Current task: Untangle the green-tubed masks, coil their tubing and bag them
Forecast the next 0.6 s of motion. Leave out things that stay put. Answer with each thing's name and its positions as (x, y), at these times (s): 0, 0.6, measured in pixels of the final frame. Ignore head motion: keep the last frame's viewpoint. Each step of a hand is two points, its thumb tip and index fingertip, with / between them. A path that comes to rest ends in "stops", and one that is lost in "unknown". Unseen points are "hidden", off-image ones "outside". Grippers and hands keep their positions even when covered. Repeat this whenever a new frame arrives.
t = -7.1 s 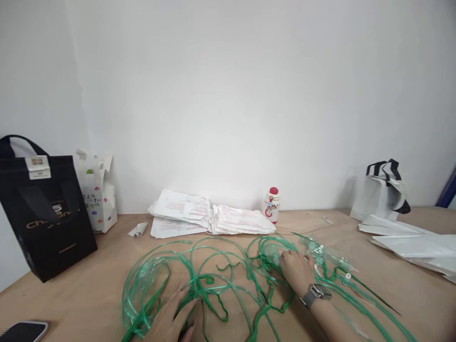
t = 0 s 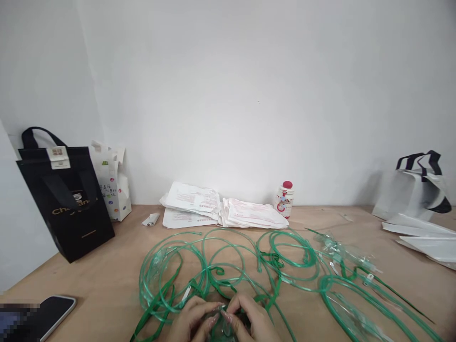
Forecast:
right hand: (229, 310)/(229, 321) (225, 320)/(231, 326)

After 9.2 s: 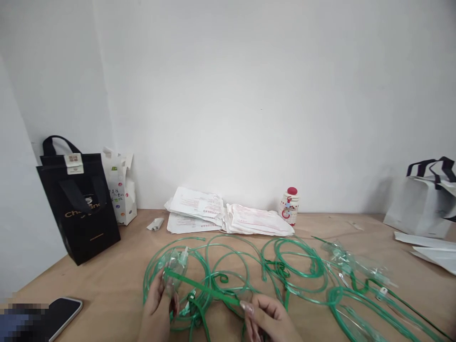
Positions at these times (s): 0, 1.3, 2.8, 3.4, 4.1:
clear oxygen mask with green strap and tubing: (175, 277) (184, 290) (207, 312) (212, 323) (221, 321)
left hand: (177, 278)/(172, 271) (188, 282)/(187, 270) (206, 312)/(212, 295) (208, 323)/(216, 315) (210, 320)/(217, 313)
right hand: (244, 298)/(255, 324) (269, 267)/(274, 278) (235, 327)/(225, 324) (242, 296)/(247, 310) (248, 296)/(248, 305)

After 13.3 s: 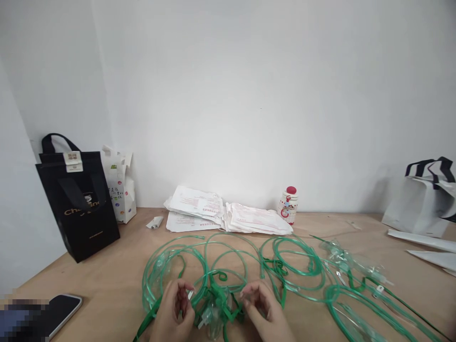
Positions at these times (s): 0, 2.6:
right hand: (244, 300)/(242, 295) (242, 313)/(252, 319)

